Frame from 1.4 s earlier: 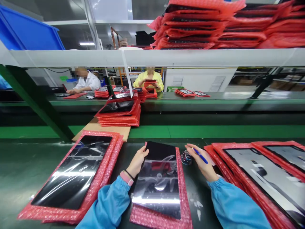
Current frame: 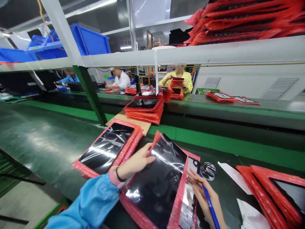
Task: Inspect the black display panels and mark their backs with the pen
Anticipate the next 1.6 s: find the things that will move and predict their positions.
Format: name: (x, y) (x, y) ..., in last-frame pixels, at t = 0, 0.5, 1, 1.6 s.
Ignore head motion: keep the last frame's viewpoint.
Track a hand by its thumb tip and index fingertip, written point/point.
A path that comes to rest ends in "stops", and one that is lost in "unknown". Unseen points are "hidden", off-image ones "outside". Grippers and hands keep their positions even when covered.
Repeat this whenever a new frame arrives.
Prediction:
black display panel with clear film: (157, 180) (107, 145) stops
red bubble wrap sleeve: (156, 186) (109, 151) (108, 149) (108, 149)
blue pen: (211, 207) (211, 203) (215, 204) (204, 203)
left hand: (155, 157)/(157, 147) (106, 135)/(109, 128) (138, 149)/(140, 143) (164, 164)/(166, 162)
right hand: (193, 184)/(191, 178) (193, 183)/(190, 176) (197, 180)/(192, 180) (182, 190)/(193, 206)

